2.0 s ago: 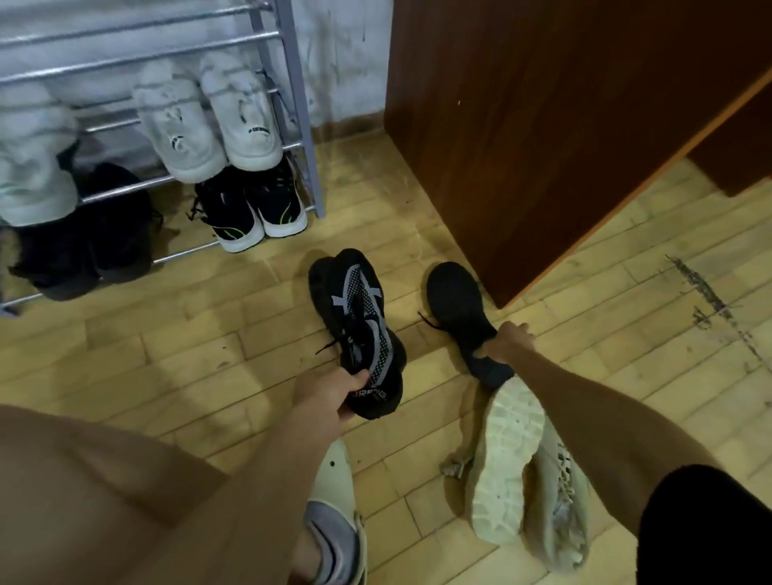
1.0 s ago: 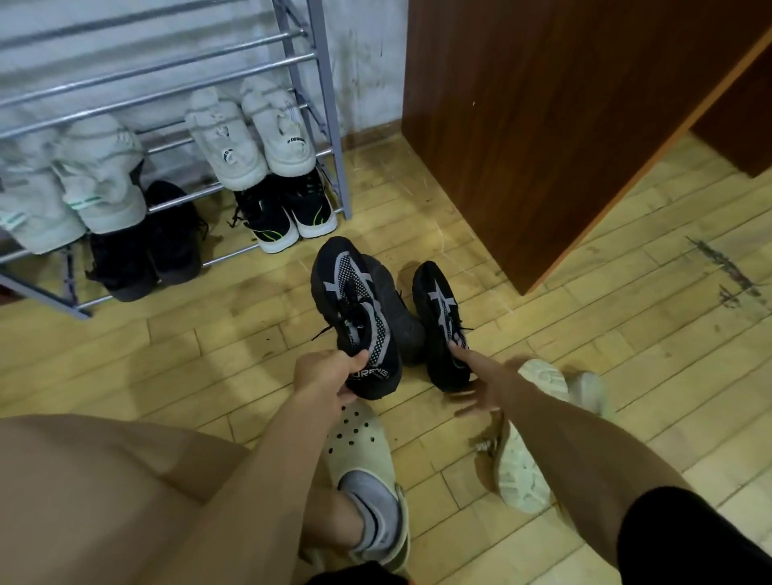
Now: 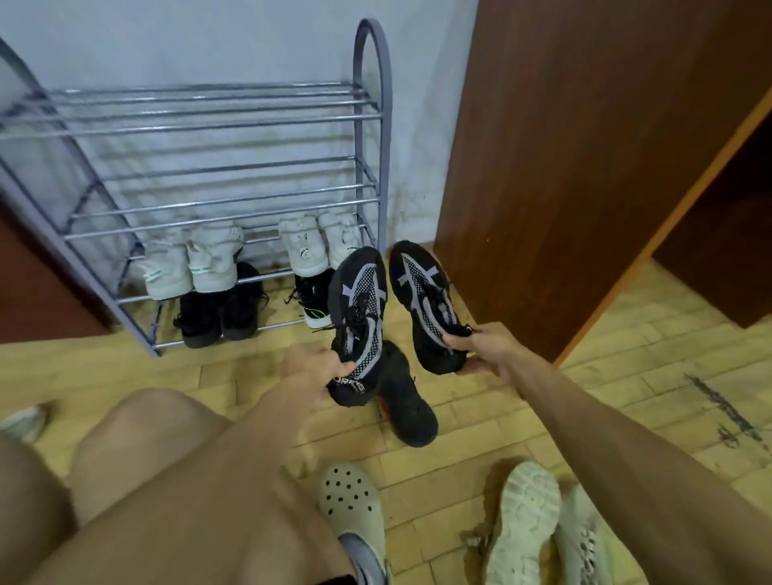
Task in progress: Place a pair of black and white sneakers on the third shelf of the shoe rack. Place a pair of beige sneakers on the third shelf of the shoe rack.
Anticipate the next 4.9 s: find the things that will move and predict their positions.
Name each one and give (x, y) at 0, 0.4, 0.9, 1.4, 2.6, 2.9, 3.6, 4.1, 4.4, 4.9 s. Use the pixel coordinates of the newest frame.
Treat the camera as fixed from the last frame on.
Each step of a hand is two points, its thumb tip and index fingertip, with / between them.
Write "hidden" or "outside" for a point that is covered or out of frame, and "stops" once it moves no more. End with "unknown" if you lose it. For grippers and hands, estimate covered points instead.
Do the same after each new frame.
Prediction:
black and white sneaker: (358, 323) (300, 247) (293, 181) (300, 190) hidden hidden (299, 182) stops
black and white sneaker: (427, 306) (370, 237) (345, 181) stops
beige sneaker with lime accent: (584, 539) (584, 539) (584, 539) (584, 539) (584, 539) (605, 584) (617, 512) (398, 283) (123, 169) outside
left hand: (356, 364)/(344, 363) (298, 273)/(288, 273) (290, 185)/(280, 190) (290, 174)/(283, 194) (520, 543)/(514, 524) (522, 562)/(517, 543) (537, 522)/(521, 494) (387, 352)/(372, 341) (139, 282)/(146, 256) outside
right hand: (441, 343)/(449, 340) (376, 259)/(381, 263) (341, 189)/(351, 196) (347, 182)/(361, 200) (568, 565)/(579, 569) outside (557, 556)/(565, 547) (388, 358)/(395, 331) (165, 275)/(184, 246) outside

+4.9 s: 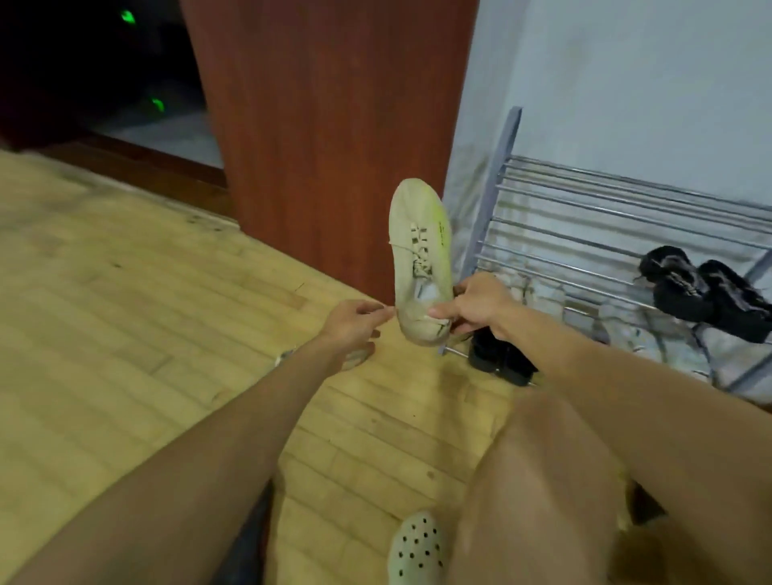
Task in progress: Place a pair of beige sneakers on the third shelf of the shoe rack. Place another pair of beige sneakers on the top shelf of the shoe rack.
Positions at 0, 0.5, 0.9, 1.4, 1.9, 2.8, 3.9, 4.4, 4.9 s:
beige sneaker with lime accent: (421, 261) (360, 329) (333, 375) (354, 370) (399, 321) (590, 262) (582, 253) stops
beige sneaker with lime accent: hidden (266, 392) (264, 405) (284, 404) (318, 325) (547, 250) (539, 241) stops
left hand: (394, 308)/(387, 312) (278, 382)/(266, 385) (246, 423)/(230, 438) (291, 422)/(287, 430) (321, 366)/(313, 370) (543, 270)/(530, 273) (488, 263)/(478, 267) (346, 334)/(343, 336) (308, 353)/(298, 346)
right hand: (423, 311)/(439, 305) (358, 359)/(372, 353) (341, 406)/(348, 403) (360, 399)/(368, 392) (405, 356)/(415, 349) (596, 276)/(601, 279) (541, 274)/(544, 279) (394, 347)/(402, 349) (374, 368)/(375, 367)

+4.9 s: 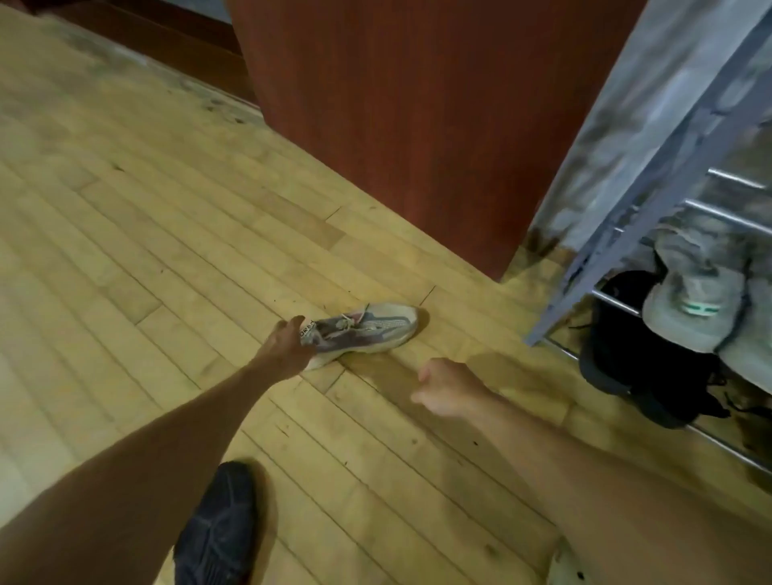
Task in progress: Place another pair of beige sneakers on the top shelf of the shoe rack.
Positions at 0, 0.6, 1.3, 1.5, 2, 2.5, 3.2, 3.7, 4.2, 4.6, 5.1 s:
beige sneaker with gray and pink panels: (359, 332) (365, 363) (550, 407) (698, 382) hidden outside outside outside outside outside outside
left hand: (316, 342)/(306, 324) (348, 392)/(334, 393) (552, 536)/(531, 517) outside/(650, 499) unknown
right hand: (417, 390)/(420, 380) (446, 407)/(445, 404) (618, 528)/(646, 546) outside/(767, 512) unknown

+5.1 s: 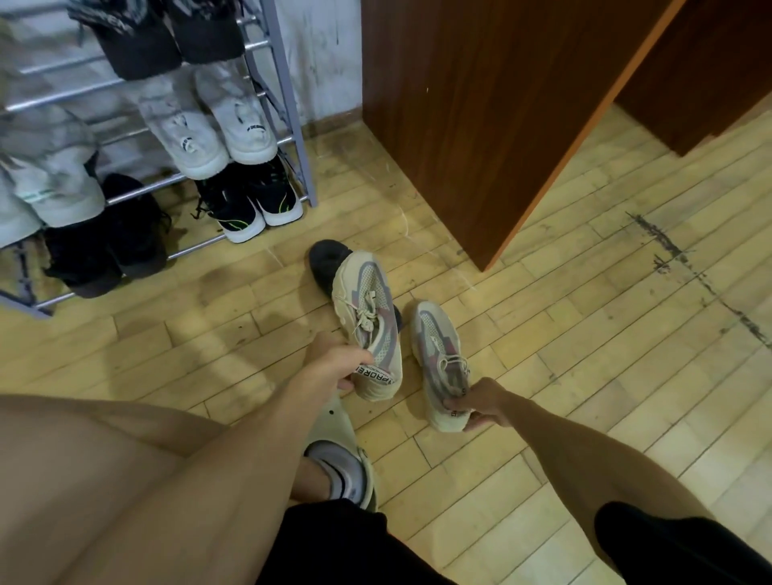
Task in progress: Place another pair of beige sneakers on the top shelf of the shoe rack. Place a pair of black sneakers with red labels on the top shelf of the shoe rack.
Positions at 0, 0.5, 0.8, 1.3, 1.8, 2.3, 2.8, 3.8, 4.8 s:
beige sneaker with gray and pink panels: (368, 323) (334, 225) (196, 32) outside outside outside stops
beige sneaker with gray and pink panels: (440, 365) (414, 250) (330, 39) outside outside outside stops
black sneaker with red labels: (327, 265) (327, 265) (327, 265) (327, 265) (327, 265) (327, 265) (327, 265) (366, 264) (335, 298)
left hand: (376, 362)/(363, 354) (341, 285)/(330, 271) (177, 123)/(148, 83) outside outside outside (329, 208)/(329, 210) (308, 281)/(309, 279) (291, 302)/(296, 297)
right hand: (444, 410)/(457, 406) (424, 307)/(424, 300) (348, 158)/(351, 131) outside outside outside (341, 191)/(351, 178) (373, 296)/(393, 276) (352, 335)/(362, 324)

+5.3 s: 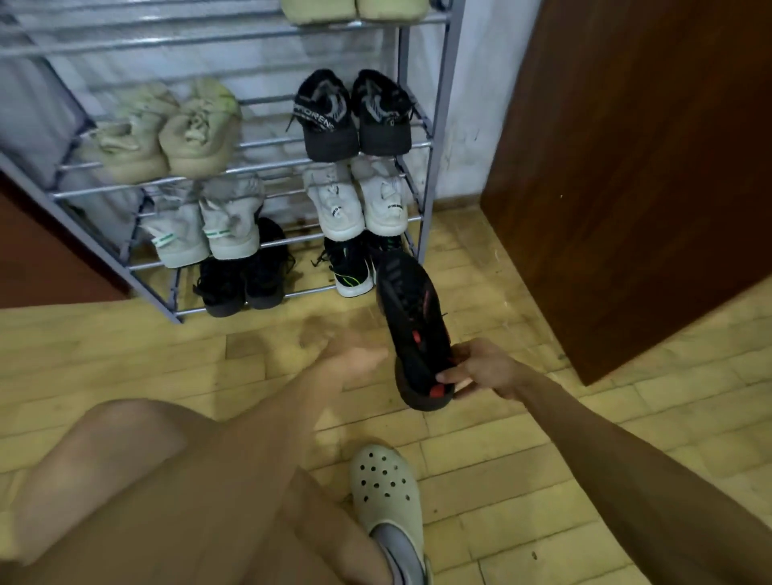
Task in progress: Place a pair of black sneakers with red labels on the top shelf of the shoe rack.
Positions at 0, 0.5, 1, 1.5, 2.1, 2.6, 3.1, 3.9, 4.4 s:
black sneaker with red labels: (415, 328) (213, 139) outside (74, 549) outside (144, 576) (154, 568) (122, 449) (103, 187)
left hand: (386, 348)/(374, 349) (186, 245)/(165, 237) outside outside outside outside outside outside outside
right hand: (439, 381)/(436, 368) (217, 233)/(207, 207) outside outside outside outside outside (71, 547)/(75, 523) (78, 265)/(111, 252)

